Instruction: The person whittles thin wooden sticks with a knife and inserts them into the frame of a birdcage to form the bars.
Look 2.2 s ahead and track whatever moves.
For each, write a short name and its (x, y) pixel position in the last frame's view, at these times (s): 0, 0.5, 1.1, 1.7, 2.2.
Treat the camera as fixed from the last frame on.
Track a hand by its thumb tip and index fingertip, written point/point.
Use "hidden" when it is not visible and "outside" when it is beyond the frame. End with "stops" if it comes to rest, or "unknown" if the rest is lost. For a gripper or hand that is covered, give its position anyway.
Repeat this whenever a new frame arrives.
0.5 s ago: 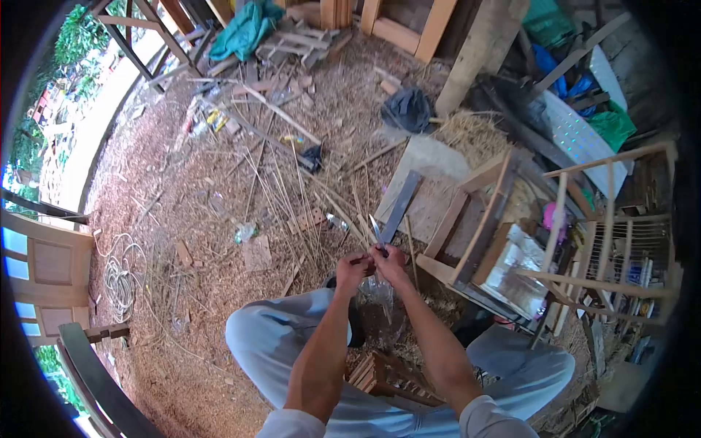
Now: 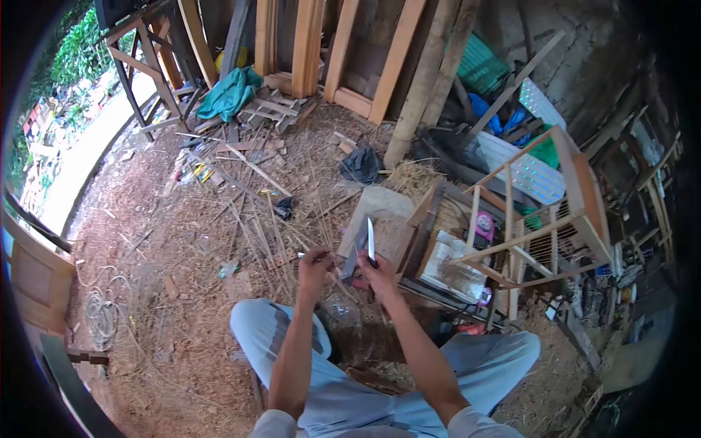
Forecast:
knife with dark handle: (371, 246) (451, 272) (539, 326) (549, 344) (465, 355)
thin wooden stick: (337, 278) (404, 321) (476, 351) (489, 347) (487, 339)
left hand: (331, 253)/(330, 249) (394, 296)/(394, 292) (427, 371)/(424, 367) (451, 356)/(449, 351) (452, 352)/(452, 348)
right hand: (360, 256)/(358, 256) (429, 284)/(425, 279) (523, 325)/(520, 325) (540, 341)/(534, 338) (472, 349)/(463, 354)

